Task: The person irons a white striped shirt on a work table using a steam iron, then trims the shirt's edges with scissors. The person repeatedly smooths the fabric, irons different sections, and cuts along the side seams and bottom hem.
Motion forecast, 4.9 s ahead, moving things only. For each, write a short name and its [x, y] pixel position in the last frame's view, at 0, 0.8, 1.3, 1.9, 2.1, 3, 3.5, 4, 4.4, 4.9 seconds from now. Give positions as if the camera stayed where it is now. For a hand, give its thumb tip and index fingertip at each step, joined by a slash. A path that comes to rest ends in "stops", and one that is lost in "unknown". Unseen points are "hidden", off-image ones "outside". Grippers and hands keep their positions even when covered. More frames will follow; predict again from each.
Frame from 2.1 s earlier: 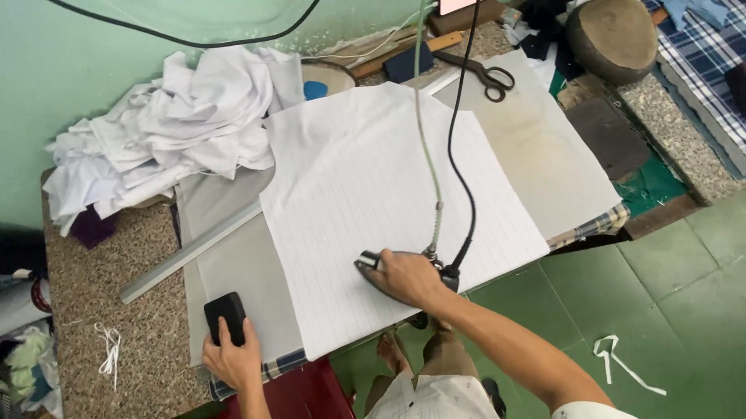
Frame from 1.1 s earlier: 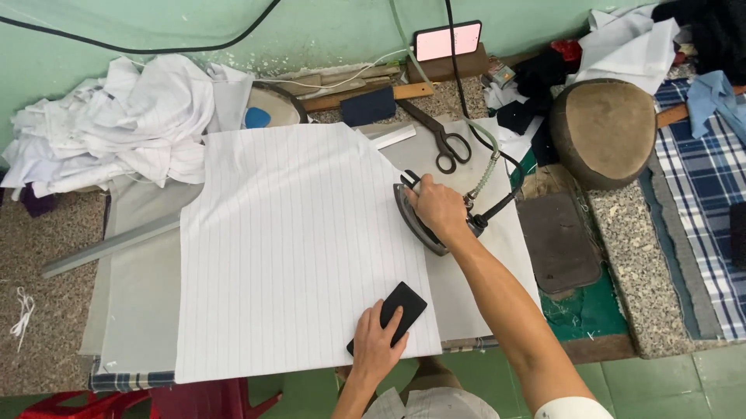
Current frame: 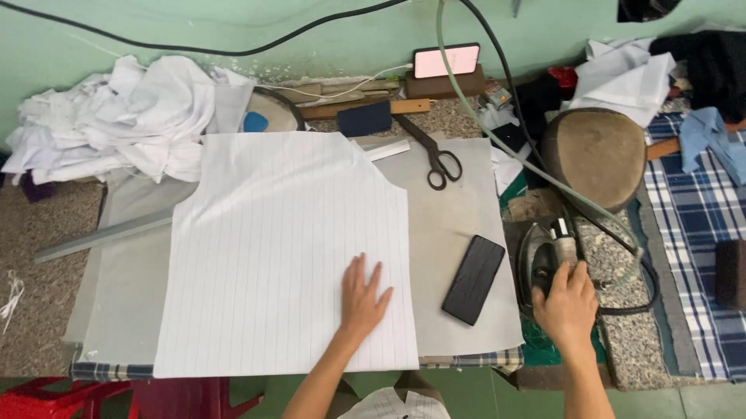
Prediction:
white striped shirt panel: [291, 256] [289, 254] [240, 272] [242, 272] [244, 278] [205, 294] [204, 290] [201, 290] [220, 297] [223, 304]
left hand: [390, 288]/[379, 265] [232, 248]/[222, 229] [174, 243]/[153, 232] [308, 254]/[295, 235] [279, 257]/[263, 242] [219, 272]/[211, 260] [214, 222]/[195, 202] [219, 307]/[187, 290] [251, 373]/[252, 369] [262, 393]/[276, 384]
right hand: [539, 288]/[567, 261] [301, 245]/[319, 225] [265, 244]/[273, 222] [344, 186]/[347, 166] [343, 212]/[344, 188] [284, 347]/[285, 318] [284, 337]/[286, 307] [292, 364]/[285, 336] [344, 345]/[335, 315] [331, 306]/[338, 308]

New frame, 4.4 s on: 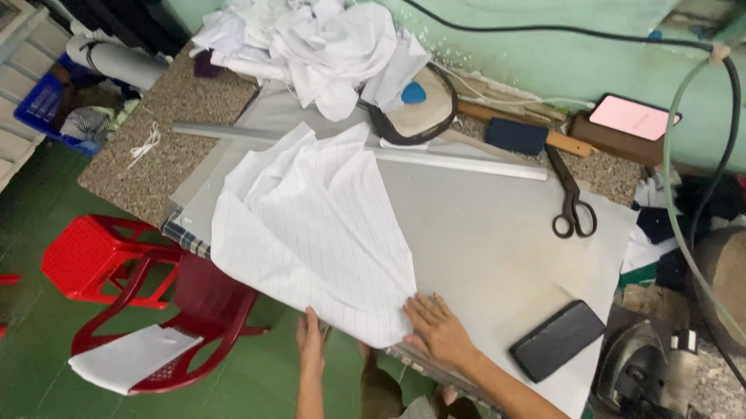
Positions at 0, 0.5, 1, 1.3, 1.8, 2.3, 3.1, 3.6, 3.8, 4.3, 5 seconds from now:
white striped shirt panel: [315, 233] [315, 241] [329, 259] [328, 244] [329, 236] [339, 233] [326, 237] stops
large dark tailor's scissors: [569, 193] [569, 193] [569, 193] [569, 193] [569, 193] [574, 198] [508, 364] [479, 403] [482, 397] [473, 393] [466, 387]
left hand: [309, 312]/[306, 309] [310, 335]/[321, 334] [326, 370]/[326, 385] [338, 302]/[320, 286] [392, 203]/[384, 181] [421, 275]/[409, 243] [416, 348]/[397, 324] [436, 360]/[421, 333] [430, 348]/[432, 340] [439, 345]/[441, 348] [438, 345]/[441, 349]
right hand: [406, 336]/[409, 305] [409, 294]/[412, 299] [434, 328]/[445, 307] [436, 317]/[447, 296] [419, 324]/[423, 310] [573, 235]/[579, 214] [529, 411]/[511, 387] outside outside outside outside

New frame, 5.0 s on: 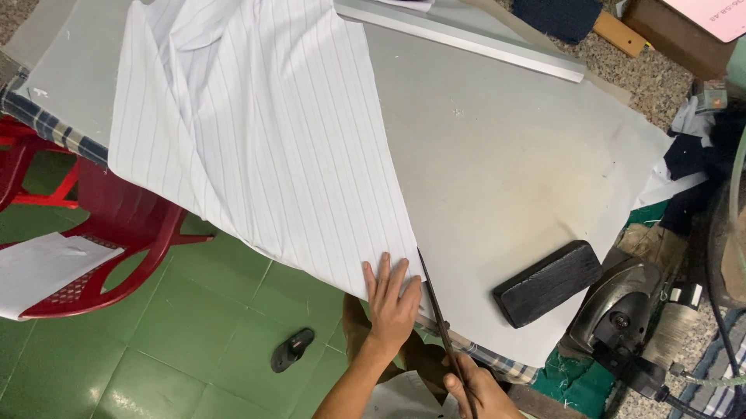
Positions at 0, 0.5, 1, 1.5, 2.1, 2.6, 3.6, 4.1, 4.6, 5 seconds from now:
white striped shirt panel: [266, 122] [266, 122] [266, 122] [266, 122] [266, 122] [266, 122] [266, 129] [254, 112] [249, 101] [249, 101]
large dark tailor's scissors: [444, 326] [437, 308] [433, 300] [428, 280] [428, 275] [418, 259] [484, 280] [440, 257] [412, 222] [407, 222]
left hand: [415, 277]/[419, 282] [416, 279]/[420, 282] [416, 278]/[420, 282] [416, 281]/[418, 283] [417, 283]/[417, 284] [416, 287]/[416, 286] [422, 252]/[393, 216] [401, 220]/[396, 224] stops
right hand: [443, 368]/[437, 366] [441, 351]/[431, 342] [433, 346]/[437, 354] [430, 325]/[426, 319] [430, 318]/[424, 314] [416, 303]/[418, 307] [482, 325]/[464, 313] [451, 308]/[439, 301] [417, 276]/[411, 285] [405, 276]/[408, 288]

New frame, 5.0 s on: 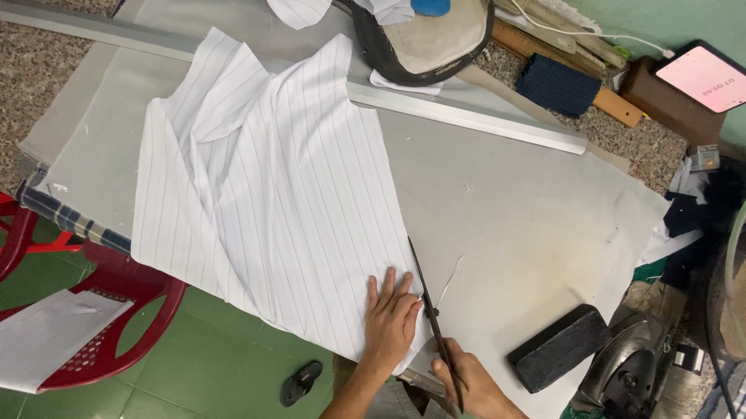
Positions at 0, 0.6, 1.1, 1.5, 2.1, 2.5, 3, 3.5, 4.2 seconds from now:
white striped shirt panel: [274, 200] [274, 200] [274, 200] [274, 200] [274, 200] [274, 200] [285, 205] [272, 224] [269, 209]
large dark tailor's scissors: [431, 313] [425, 299] [427, 297] [422, 284] [418, 267] [418, 265] [469, 290] [447, 341] [392, 342]
left hand: [419, 303]/[416, 304] [412, 304]/[412, 305] [411, 304]/[411, 307] [410, 305]/[409, 307] [405, 305]/[409, 307] [410, 309]/[408, 302] [378, 279]/[353, 238] [391, 328]/[375, 295] [381, 307]/[374, 309]
right hand: [429, 360]/[430, 364] [431, 341]/[424, 342] [435, 339]/[423, 339] [421, 325]/[418, 328] [417, 306]/[416, 312] [424, 303]/[424, 319] [474, 332]/[443, 322] [451, 392]/[430, 377] [390, 388]/[375, 379]

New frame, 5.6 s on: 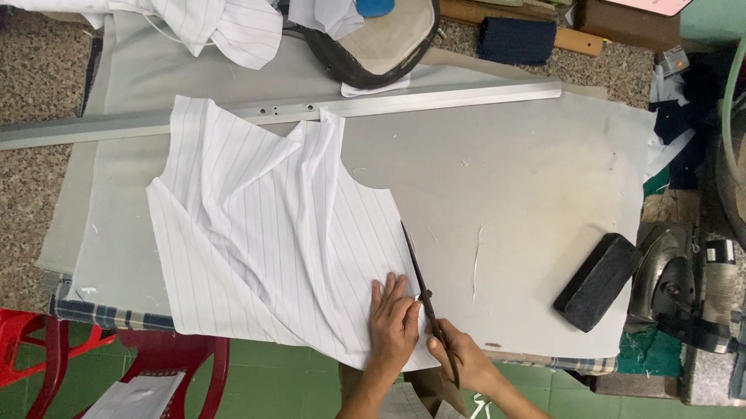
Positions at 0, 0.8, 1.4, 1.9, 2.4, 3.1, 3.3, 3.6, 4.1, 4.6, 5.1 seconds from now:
white striped shirt panel: [280, 239] [280, 239] [280, 239] [280, 239] [280, 239] [300, 233] [289, 245] [306, 243] [287, 253] [300, 244] [332, 260]
large dark tailor's scissors: [425, 296] [421, 274] [430, 257] [549, 171] [541, 162] [529, 173] stops
left hand: [418, 303]/[413, 307] [414, 303]/[411, 307] [413, 302]/[411, 306] [424, 302]/[414, 297] [285, 343]/[279, 337] [126, 315]/[113, 301] [126, 299]/[112, 283] [143, 298]/[132, 282] [200, 267]/[189, 247] [273, 232]/[251, 202] [296, 282]/[274, 247]
right hand: [429, 340]/[428, 342] [426, 312]/[419, 316] [428, 292]/[426, 303] [522, 203]/[548, 190] [527, 207]/[539, 192] [168, 218]/[166, 178] [147, 196]/[154, 162] [183, 160]/[203, 138] [352, 208]/[382, 195] [415, 268]/[419, 278] [430, 266]/[443, 255]

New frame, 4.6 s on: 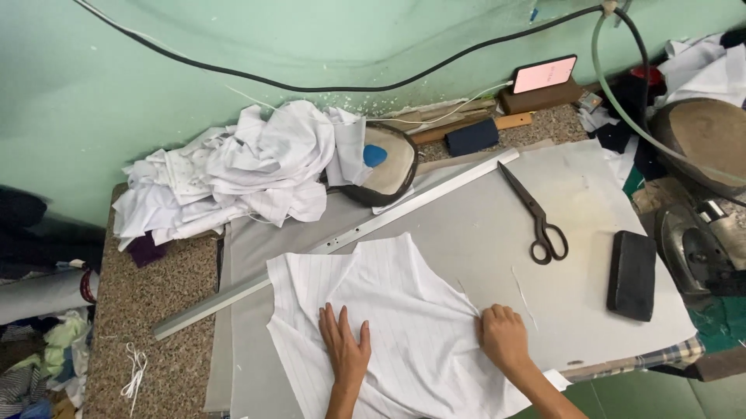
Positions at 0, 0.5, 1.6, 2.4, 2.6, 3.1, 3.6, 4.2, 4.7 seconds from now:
white striped shirt panel: [385, 332] [414, 338] [404, 335] stops
blue tailor's chalk: [374, 156] [374, 156] [390, 165] [430, 259] [384, 273] [466, 269] [417, 159] [389, 159] [389, 159]
left hand: [366, 322]/[345, 305] [394, 360]/[369, 336] [360, 299]/[336, 287] [359, 302]/[345, 287] [359, 302]/[345, 287] [360, 303]/[345, 286] [363, 301]/[346, 286] [361, 300]/[345, 285] [344, 322]/[330, 301]
right hand: [482, 319]/[490, 327] [492, 310]/[499, 298] [387, 173]/[396, 160] [427, 261]/[429, 259] [388, 274]/[393, 275] [467, 271]/[469, 268] [420, 159]/[419, 153] [396, 165]/[406, 153] [325, 290]/[327, 262]

